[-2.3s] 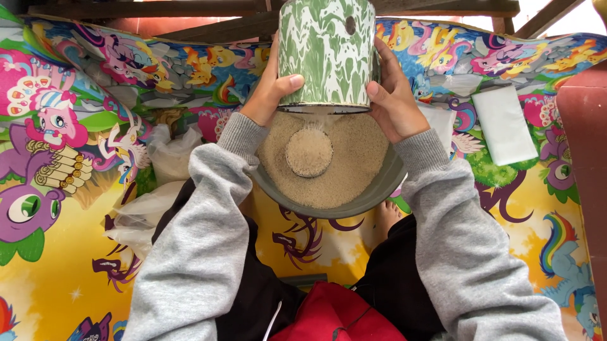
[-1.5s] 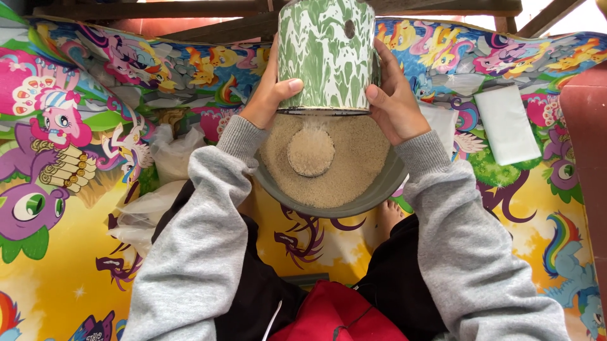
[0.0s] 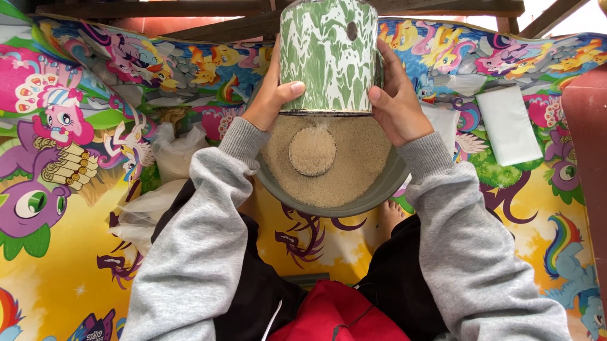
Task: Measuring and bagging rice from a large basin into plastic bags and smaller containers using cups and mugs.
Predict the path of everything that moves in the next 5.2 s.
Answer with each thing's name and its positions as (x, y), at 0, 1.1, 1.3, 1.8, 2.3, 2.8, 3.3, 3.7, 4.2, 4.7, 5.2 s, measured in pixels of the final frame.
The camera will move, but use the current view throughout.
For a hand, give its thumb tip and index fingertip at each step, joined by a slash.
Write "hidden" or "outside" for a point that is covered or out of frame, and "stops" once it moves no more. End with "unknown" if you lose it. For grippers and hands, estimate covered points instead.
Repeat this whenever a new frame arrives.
green and white marbled enamel mug: (328, 58) (330, 58) (330, 58) (331, 59) (332, 59) (333, 66) (347, 74) (363, 93) (371, 95) (426, 222) (374, 252)
left hand: (303, 90)/(285, 28) (304, 91)/(285, 27) (305, 91)/(286, 27) (305, 92)/(287, 26) (305, 92)/(287, 23) (306, 100)/(288, 21) (323, 108)/(305, 15) (331, 135)/(328, 29) (346, 101)/(329, 63) (336, 169)/(330, 153) (255, 187)/(250, 179)
right hand: (368, 94)/(376, 41) (369, 95)/(378, 40) (370, 95)/(379, 40) (371, 96)/(380, 40) (371, 96)/(381, 37) (368, 106)/(383, 40) (379, 118)/(395, 40) (392, 138)/(411, 50) (421, 146)/(412, 100) (452, 202)/(452, 193) (389, 244)/(392, 238)

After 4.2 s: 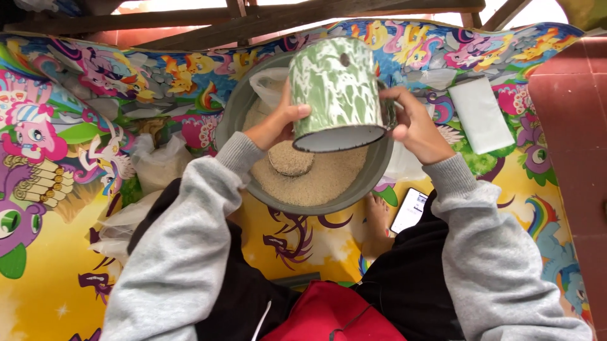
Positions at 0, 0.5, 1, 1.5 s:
green and white marbled enamel mug: (337, 95) (399, 215) (356, 248) (350, 232)
left hand: (312, 101)/(295, 65) (308, 169)/(304, 154) (230, 191)/(226, 183) (253, 244)/(231, 216)
right hand: (385, 142)/(376, 98) (421, 194)/(422, 186) (371, 240)/(374, 233) (364, 219)/(389, 190)

